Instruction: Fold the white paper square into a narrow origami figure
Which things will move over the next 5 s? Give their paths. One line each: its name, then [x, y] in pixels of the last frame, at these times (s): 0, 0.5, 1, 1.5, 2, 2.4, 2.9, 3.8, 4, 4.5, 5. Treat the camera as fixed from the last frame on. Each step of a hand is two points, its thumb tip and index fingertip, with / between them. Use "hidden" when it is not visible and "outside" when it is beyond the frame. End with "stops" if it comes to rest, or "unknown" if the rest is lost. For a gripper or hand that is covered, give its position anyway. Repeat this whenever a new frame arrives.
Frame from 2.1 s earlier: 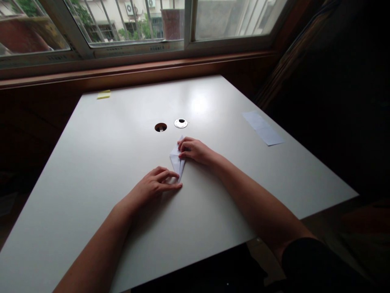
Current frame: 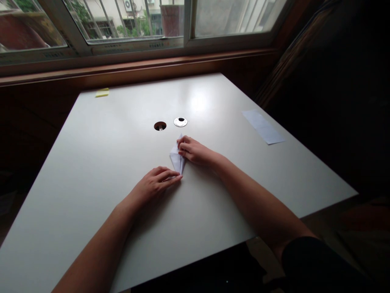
folded white origami paper: [177, 158] [177, 158] [177, 158] [176, 158] [173, 156] [172, 156] [172, 156] [173, 155] [173, 155] [175, 154] [165, 154]
left hand: [170, 184]/[184, 177] [172, 185]/[184, 179] [171, 184]/[183, 176] [168, 179]/[175, 172] [161, 171]/[163, 169] [160, 170]/[161, 171] [161, 169]/[161, 170] [157, 169]/[156, 170] [164, 173]/[171, 163] [169, 174]/[174, 162] [169, 175]/[171, 163]
right hand: [180, 153]/[179, 154] [180, 152]/[179, 154] [180, 154]/[179, 155] [181, 163]/[181, 161] [176, 162]/[177, 164] [176, 166]/[176, 166] [175, 165]/[176, 166] [177, 158]/[179, 156] [176, 158]/[179, 156] [179, 149]/[182, 148] [174, 157]/[168, 154]

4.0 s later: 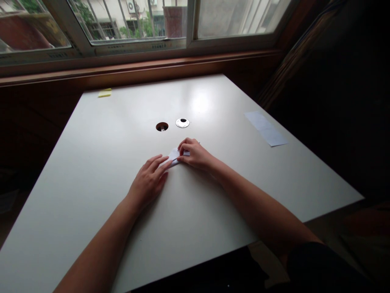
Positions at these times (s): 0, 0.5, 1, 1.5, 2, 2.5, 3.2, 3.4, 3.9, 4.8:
folded white origami paper: [175, 156] [177, 155] [167, 155] [167, 156] [174, 161] stops
left hand: [166, 174]/[173, 164] [171, 175]/[176, 163] [171, 176]/[174, 164] [171, 178]/[177, 167] [169, 182]/[182, 176] [168, 183]/[182, 178] [170, 184]/[184, 180] [170, 184]/[184, 179] [169, 186]/[184, 181] [163, 184]/[172, 184]
right hand: [178, 159]/[181, 157] [182, 150]/[184, 149] [176, 158]/[170, 155] [175, 160]/[169, 156] [179, 155]/[177, 153] [180, 156]/[178, 157] [177, 155]/[175, 158] [177, 155]/[175, 157] [176, 156]/[175, 157] [179, 160]/[180, 159]

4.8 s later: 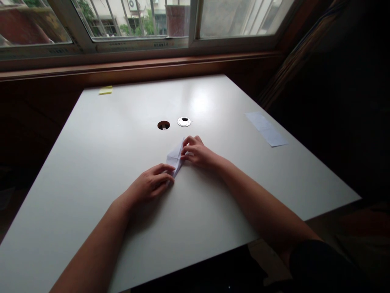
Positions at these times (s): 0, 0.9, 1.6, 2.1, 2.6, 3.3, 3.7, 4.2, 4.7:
folded white origami paper: [175, 159] [175, 159] [163, 155] [156, 154] [152, 174] [161, 172] [160, 182] [160, 185] [160, 186]
left hand: [165, 182]/[175, 183] [172, 179]/[180, 169] [167, 172]/[170, 166] [166, 170]/[170, 160] [160, 169]/[160, 169] [159, 170]/[160, 167] [161, 166]/[166, 169] [165, 170]/[166, 173] [166, 173]/[167, 175]
right hand: [181, 158]/[182, 158] [179, 159]/[181, 158] [176, 167]/[178, 165] [167, 174]/[172, 166] [174, 170]/[175, 167] [174, 164]/[172, 162] [175, 164]/[173, 162] [174, 165]/[172, 162] [175, 168]/[173, 165]

